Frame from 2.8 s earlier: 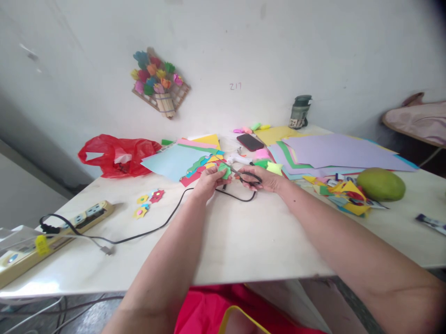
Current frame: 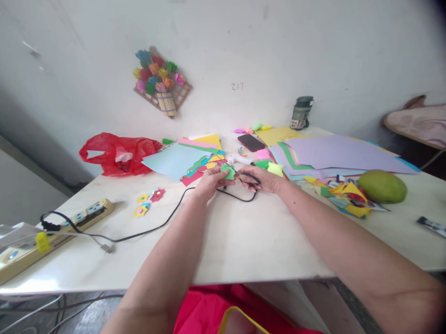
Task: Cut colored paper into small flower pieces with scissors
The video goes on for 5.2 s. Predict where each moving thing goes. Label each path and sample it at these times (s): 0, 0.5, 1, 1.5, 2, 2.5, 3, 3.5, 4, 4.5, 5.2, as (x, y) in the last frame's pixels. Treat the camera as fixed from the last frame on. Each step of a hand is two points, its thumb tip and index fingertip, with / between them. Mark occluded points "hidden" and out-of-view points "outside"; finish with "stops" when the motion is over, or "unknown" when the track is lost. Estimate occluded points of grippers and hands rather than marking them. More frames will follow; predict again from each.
left hand: (231, 171)/(229, 175) (232, 172)/(229, 175) (230, 170)/(228, 173) (229, 169)/(226, 172) (229, 169)/(224, 172) (230, 170)/(223, 172) (230, 170)/(224, 171) (231, 170)/(226, 171) (230, 170)/(226, 172) (230, 170)/(225, 172) (229, 168)/(223, 168)

